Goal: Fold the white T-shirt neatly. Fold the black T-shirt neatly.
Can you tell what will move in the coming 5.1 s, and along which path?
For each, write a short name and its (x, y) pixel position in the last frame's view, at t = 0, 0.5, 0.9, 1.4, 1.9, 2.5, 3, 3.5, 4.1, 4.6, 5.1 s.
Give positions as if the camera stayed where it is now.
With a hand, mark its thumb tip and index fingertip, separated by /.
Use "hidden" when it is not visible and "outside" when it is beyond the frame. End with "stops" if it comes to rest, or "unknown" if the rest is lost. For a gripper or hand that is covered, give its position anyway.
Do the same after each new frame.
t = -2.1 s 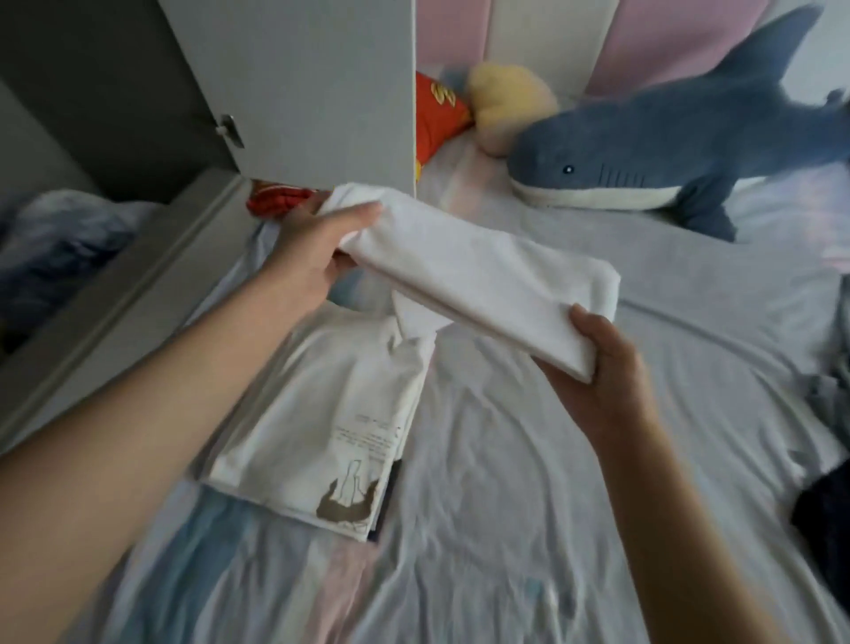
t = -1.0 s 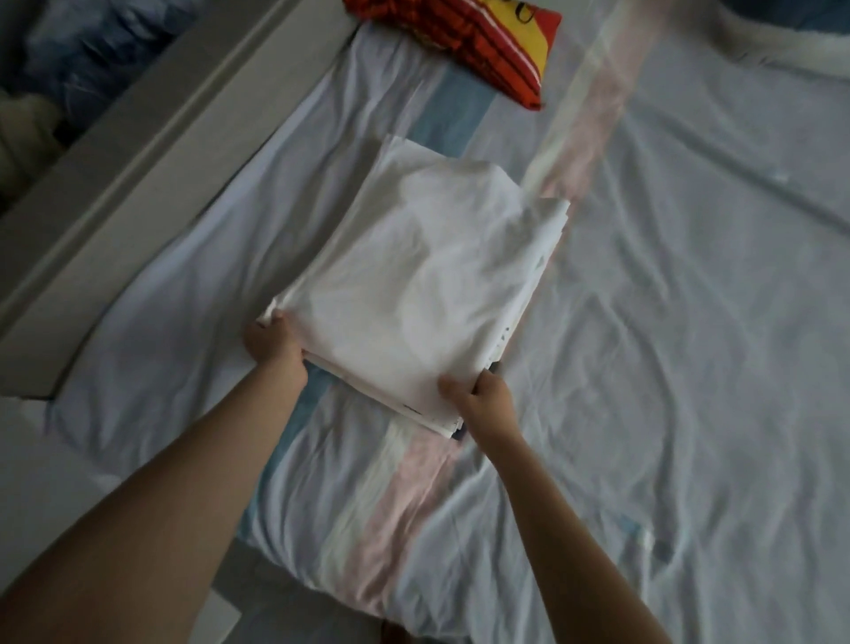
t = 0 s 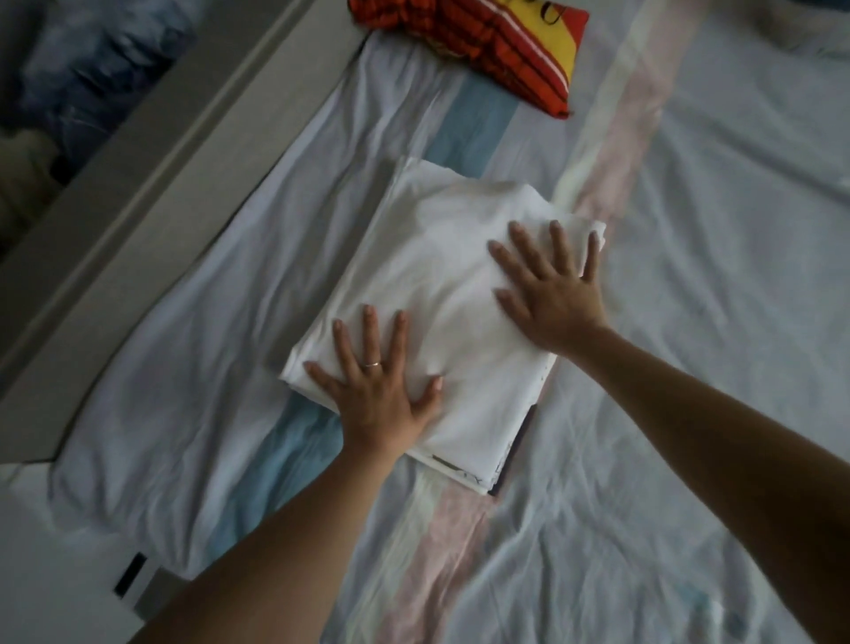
left hand: (437, 373)/(396, 319) (436, 375)/(394, 319) (430, 373)/(392, 314) (512, 550)/(498, 469) outside/(843, 612) outside outside unknown
right hand: (500, 286)/(501, 236) (422, 251)/(411, 230) (510, 285)/(504, 240) (601, 544)/(602, 491) outside outside outside unknown

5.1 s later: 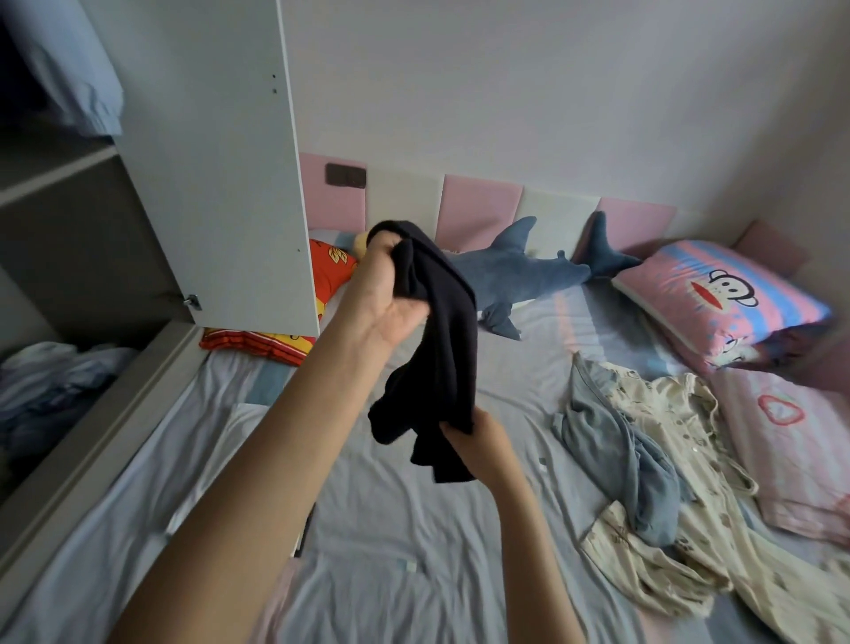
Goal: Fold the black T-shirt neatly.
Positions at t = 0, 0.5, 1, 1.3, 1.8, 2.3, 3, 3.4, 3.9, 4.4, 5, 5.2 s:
black T-shirt: (436, 352) (434, 436) (405, 404) (423, 445) (420, 434) (397, 476) (332, 443) (335, 418) (389, 436) (419, 442) (333, 515) (330, 446)
left hand: (414, 239)/(431, 238) (437, 386)/(430, 363) (379, 354)/(384, 341) (313, 349)/(318, 342) (314, 348)/(315, 334) (371, 379)/(358, 371) (289, 346)/(272, 334) (261, 352)/(242, 334) (289, 378)/(264, 333) (296, 382)/(273, 385) (396, 374)/(380, 375) (364, 343)/(348, 343)
right hand: (446, 426)/(447, 418) (458, 367)/(425, 362) (451, 421)/(435, 397) (501, 392)/(481, 379) (535, 397)/(524, 376) (516, 413)/(500, 402) (385, 452)/(383, 432) (449, 410)/(445, 403) (527, 394)/(510, 373) (570, 379)/(566, 371) (349, 492)/(359, 442) (335, 526)/(340, 506)

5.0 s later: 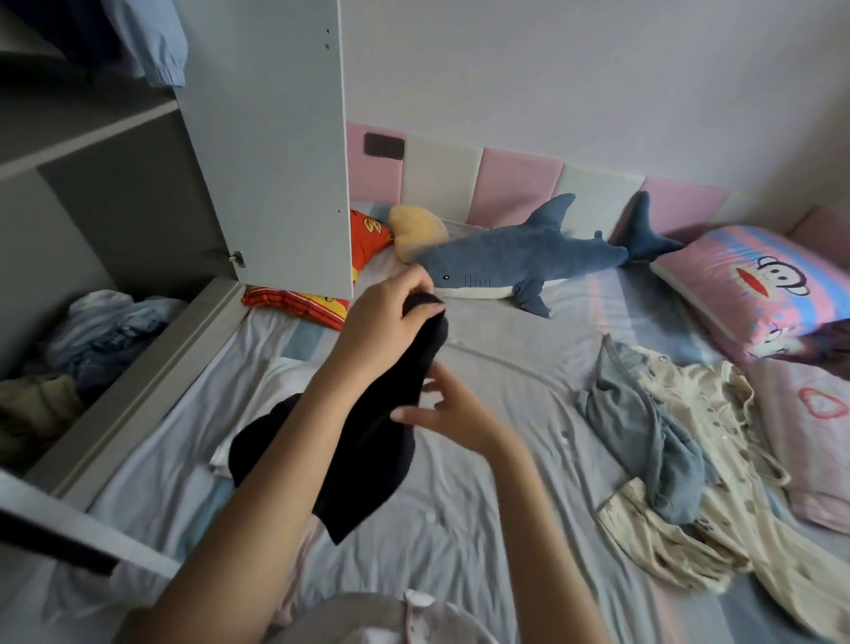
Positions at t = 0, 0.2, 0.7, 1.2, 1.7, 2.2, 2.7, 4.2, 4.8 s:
black T-shirt: (372, 432) (371, 375) (407, 416) (439, 397) (452, 430) (476, 419) (444, 447) (441, 514) (441, 504)
left hand: (440, 300)/(426, 298) (413, 267)/(399, 266) (343, 295)/(331, 301) (396, 285)/(386, 288) (393, 340)/(396, 337) (399, 391)/(394, 371) (363, 388)/(358, 361) (358, 522)/(366, 513) (398, 423)/(390, 414)
right hand: (390, 408)/(400, 368) (371, 449)/(375, 434) (513, 418)/(511, 404) (566, 395)/(551, 391) (580, 364)/(579, 359) (602, 355)/(597, 372) (557, 398)/(567, 383) (523, 574)/(517, 561) (513, 448)/(519, 445)

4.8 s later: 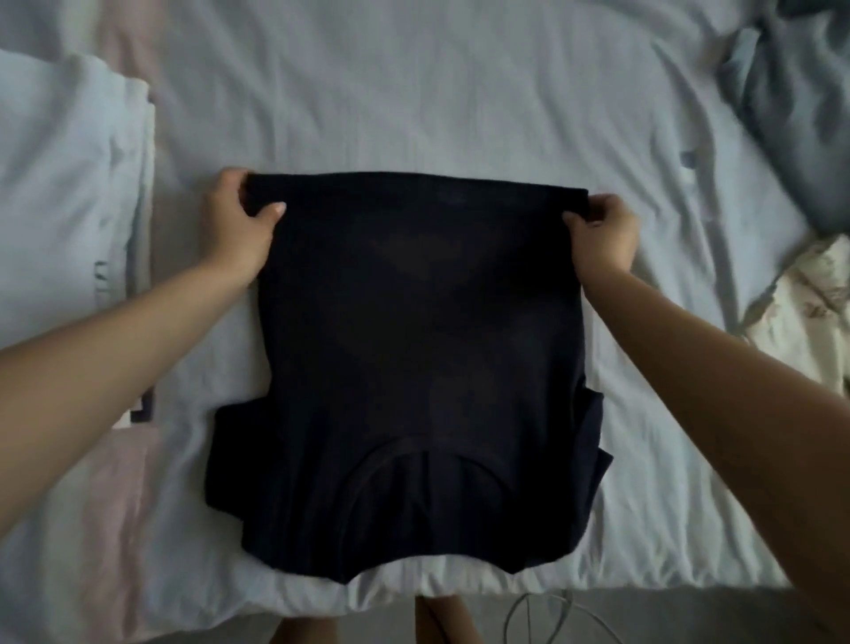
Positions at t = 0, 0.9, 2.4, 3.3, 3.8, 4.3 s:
black T-shirt: (418, 365) (423, 365) (425, 357) (425, 334) (420, 350) (420, 350)
left hand: (280, 203)/(254, 179) (419, 183)/(411, 176) (414, 165)/(406, 160) (266, 164)/(259, 156) (354, 283)/(343, 220) (414, 370)/(416, 314)
right hand: (573, 215)/(586, 204) (491, 195)/(506, 182) (512, 217)/(525, 169) (430, 220)/(428, 166) (426, 220)/(423, 166) (539, 297)/(552, 245)

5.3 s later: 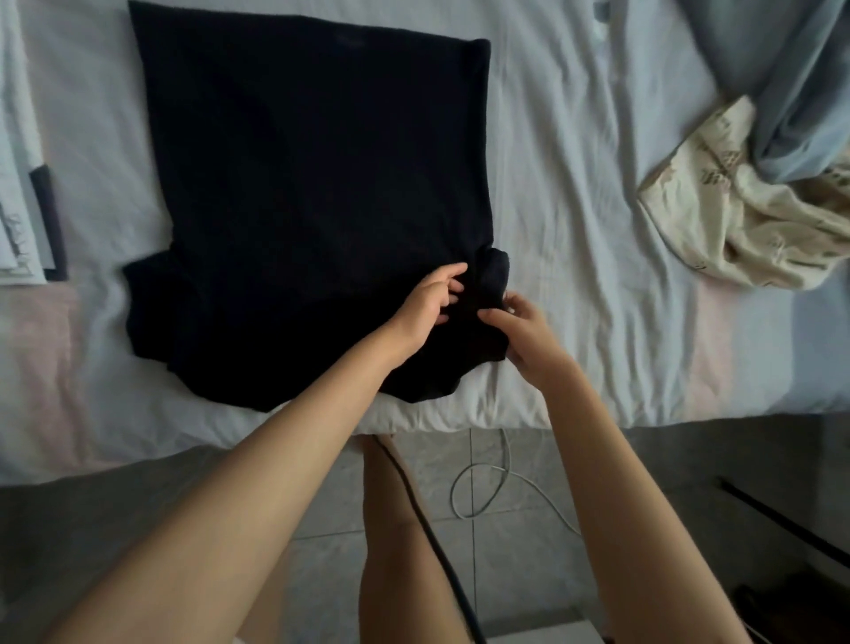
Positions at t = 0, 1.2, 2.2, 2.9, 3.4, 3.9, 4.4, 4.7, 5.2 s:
black T-shirt: (319, 206) (318, 212) (321, 211) (324, 211) (324, 211) (341, 212) (329, 214) (331, 214) (341, 217)
left hand: (455, 294)/(467, 268) (386, 283)/(378, 275) (368, 277)/(355, 254) (441, 358)/(389, 258) (354, 360)/(293, 267) (187, 298)/(167, 293) (159, 283)/(148, 259) (188, 262)/(204, 240) (229, 236)/(227, 229)
right hand: (479, 314)/(478, 307) (437, 245)/(419, 239) (440, 226)/(442, 220) (428, 258)/(425, 204) (394, 369)/(413, 327) (254, 302)/(241, 254) (214, 271)/(216, 255) (305, 276)/(310, 271) (292, 289)/(302, 287)

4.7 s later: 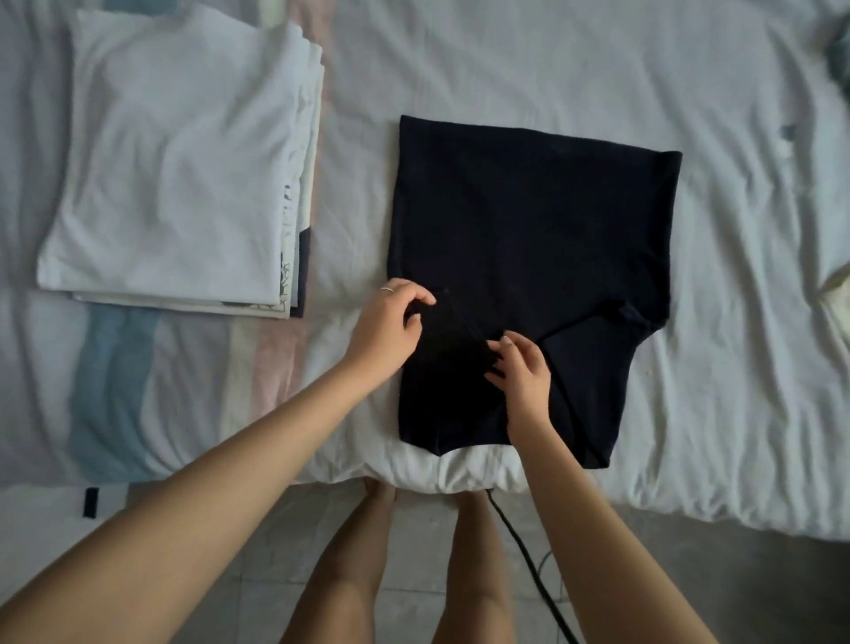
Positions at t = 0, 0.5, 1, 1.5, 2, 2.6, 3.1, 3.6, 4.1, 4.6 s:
black T-shirt: (525, 285) (527, 288) (527, 286) (527, 280) (524, 282) (527, 276) (520, 350) (512, 304) (517, 300) (517, 299)
left hand: (413, 315)/(431, 299) (439, 296)/(434, 289) (447, 293)/(449, 292) (449, 306)/(459, 304) (430, 453)/(460, 389) (421, 400)/(455, 396) (396, 428)/(444, 438) (431, 230)/(413, 220) (429, 216)/(415, 210) (433, 302)/(433, 259)
right hand: (505, 338)/(503, 333) (488, 348)/(495, 346) (495, 353)/(500, 356) (473, 389)/(463, 335) (560, 462)/(577, 400) (609, 419)/(580, 397) (630, 482)/(622, 501) (609, 253)/(615, 258) (620, 249)/(616, 255) (545, 332)/(563, 284)

